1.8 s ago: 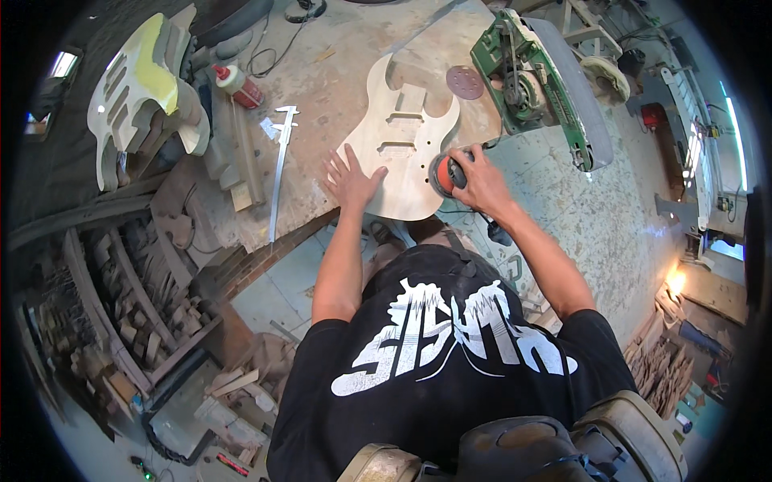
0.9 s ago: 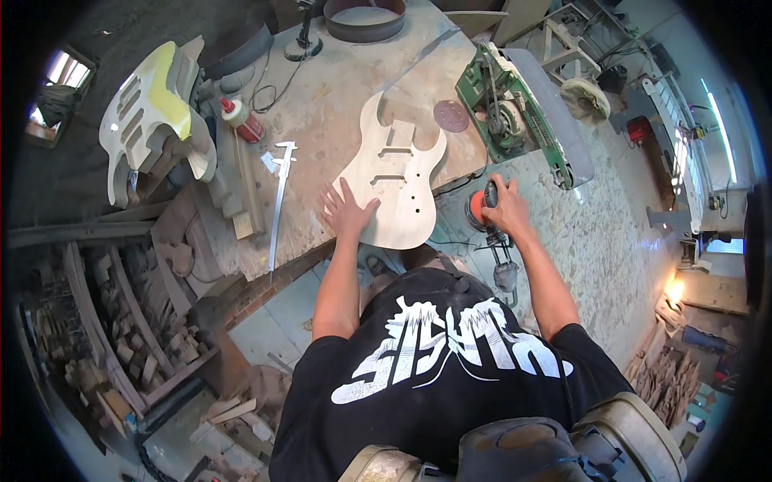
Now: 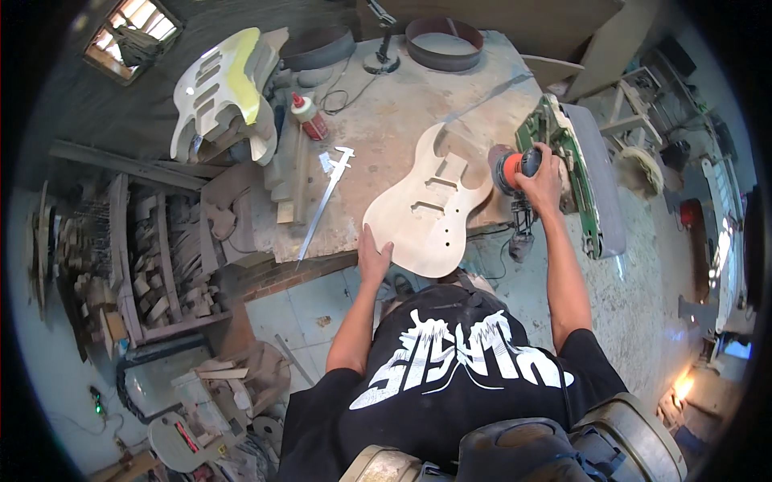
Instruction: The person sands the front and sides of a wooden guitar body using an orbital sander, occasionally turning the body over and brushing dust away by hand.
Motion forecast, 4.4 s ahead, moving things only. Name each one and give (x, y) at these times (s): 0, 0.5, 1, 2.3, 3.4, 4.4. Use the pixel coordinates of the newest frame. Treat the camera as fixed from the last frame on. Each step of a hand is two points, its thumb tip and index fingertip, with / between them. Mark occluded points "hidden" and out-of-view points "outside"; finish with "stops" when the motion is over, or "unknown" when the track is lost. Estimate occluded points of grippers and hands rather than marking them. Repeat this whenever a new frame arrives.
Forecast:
orange and black orbital sander: (516, 169) (487, 127) (484, 125) (485, 126) (482, 130) (489, 131)
left hand: (390, 245)/(364, 224) (390, 254)/(359, 241) (394, 252)/(387, 261) (393, 254)/(387, 262) (392, 261)/(388, 270) (380, 245)/(390, 251)
right hand: (523, 174)/(538, 143) (486, 123)/(497, 97) (481, 119)/(486, 94) (483, 122)/(488, 95) (479, 125)/(487, 100) (453, 201)/(439, 205)

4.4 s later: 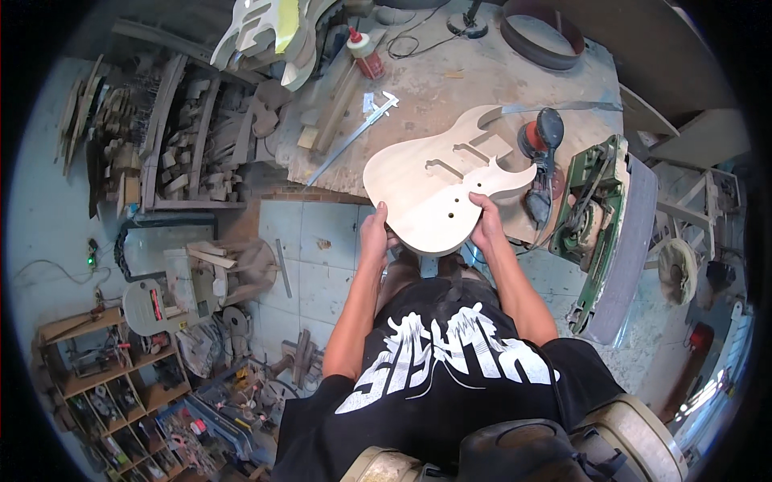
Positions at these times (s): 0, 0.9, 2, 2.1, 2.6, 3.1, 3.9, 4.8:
unfinished wooden guitar body: (443, 176) (374, 181) (349, 220) (348, 219) (330, 197) (334, 205) (325, 201) (371, 199)
left hand: (381, 202)/(392, 211) (282, 243)/(307, 211) (269, 301)/(281, 256) (268, 300)/(280, 254) (226, 268)/(255, 224) (228, 268)/(257, 225) (202, 249)/(251, 217) (257, 226)/(289, 194)
right hand: (472, 191)/(459, 188) (443, 185)/(422, 166) (427, 198)/(404, 178) (425, 197)/(401, 176) (438, 182)/(400, 171) (445, 184)/(401, 169) (438, 174)/(405, 167) (437, 253)/(423, 218)

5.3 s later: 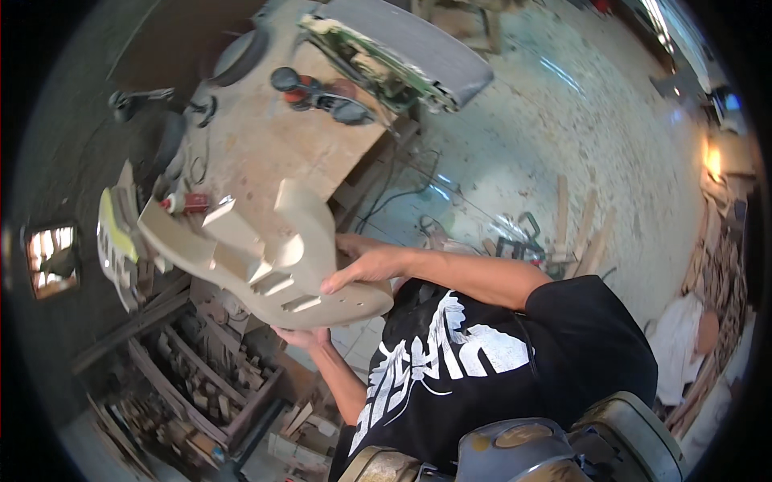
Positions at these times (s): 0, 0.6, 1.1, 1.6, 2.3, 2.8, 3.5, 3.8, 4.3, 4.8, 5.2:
unfinished wooden guitar body: (283, 275) (278, 354) (305, 399) (293, 339) (273, 155) (280, 155) stops
left hand: (270, 322)/(276, 292) (318, 328)/(314, 312) (330, 376)/(328, 359) (309, 380)/(299, 358) (416, 368)/(422, 366) (407, 355)/(411, 354) (408, 357)/(415, 358) (398, 358)/(401, 358) (402, 363)/(407, 363) (402, 354)/(408, 353) (401, 355)/(405, 356)
right hand: (324, 288)/(306, 252) (346, 364)/(305, 326) (349, 395)/(319, 364) (288, 311)/(278, 283) (259, 120)/(262, 101) (265, 124)/(267, 105) (271, 124)/(271, 108) (272, 127)/(268, 100) (271, 129)/(268, 104) (271, 128)/(268, 92) (273, 129)/(272, 93)

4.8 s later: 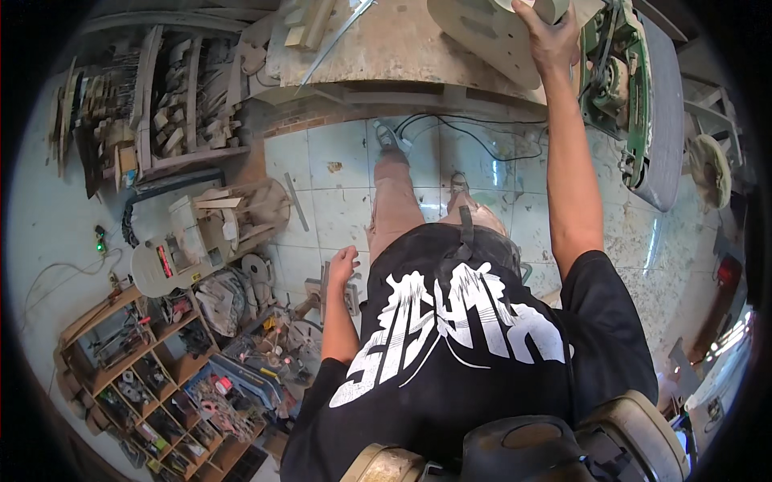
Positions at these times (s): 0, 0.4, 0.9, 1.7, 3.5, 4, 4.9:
unfinished wooden guitar body: (487, 27) (487, 25) (490, 26) outside (666, 121) (673, 144) (643, 102)
left hand: (352, 246)/(354, 248) (349, 245)/(350, 248) (356, 252)/(356, 257) (358, 240)/(357, 243) (483, 16)/(512, 23) (576, 46)/(582, 36) (578, 54)/(568, 30)

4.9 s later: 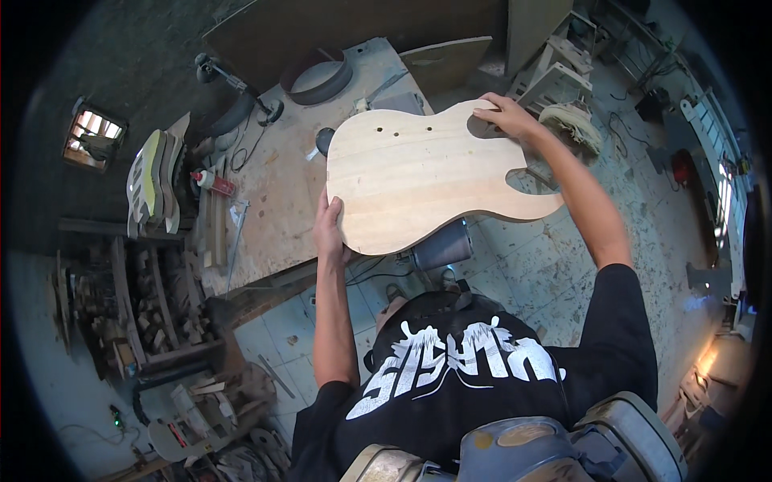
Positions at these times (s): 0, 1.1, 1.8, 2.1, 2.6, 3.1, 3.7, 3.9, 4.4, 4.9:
unfinished wooden guitar body: (422, 176) (415, 173) (407, 174) (382, 175) (440, 170) (481, 177) (441, 167) (403, 162) (396, 165) (395, 169)
left hand: (338, 199)/(335, 179) (341, 187)/(336, 184) (335, 188)/(329, 184) (308, 190)/(307, 188) (365, 161)/(363, 154) (415, 147)/(407, 132) (357, 161)/(357, 154) (326, 164)/(329, 160) (316, 157)/(321, 154) (317, 155)/(323, 150)
right hand: (474, 112)/(474, 111) (470, 110)/(473, 95) (466, 131)/(483, 137) (438, 134)/(453, 135) (504, 159)/(520, 174) (544, 183)/(553, 200) (495, 156)/(511, 159) (466, 152)/(483, 146) (455, 161)/(474, 158) (455, 170)/(473, 169)

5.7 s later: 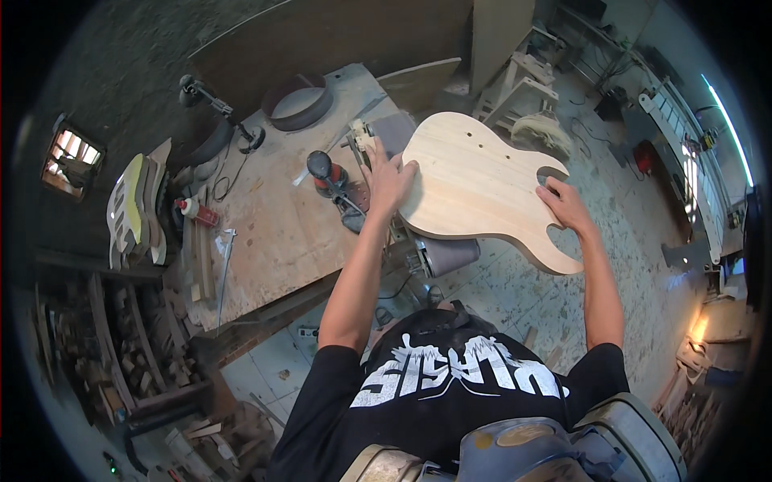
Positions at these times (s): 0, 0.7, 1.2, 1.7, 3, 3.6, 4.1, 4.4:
unfinished wooden guitar body: (476, 188) (407, 184) (402, 187) (459, 188) (472, 135) (475, 102) (427, 64) (397, 62)
left hand: (414, 165)/(405, 153) (327, 181)/(329, 176) (318, 179)/(322, 177) (389, 175)/(387, 171) (384, 188)/(394, 185) (359, 145)/(379, 131) (292, 135)/(324, 100) (266, 128)/(299, 96)
right hand: (538, 189)/(550, 195) (462, 172)/(474, 173) (454, 174)/(466, 176) (520, 189)/(537, 197) (581, 178)/(552, 141) (569, 162)/(550, 123) (547, 118)/(519, 68) (528, 104)/(493, 50)

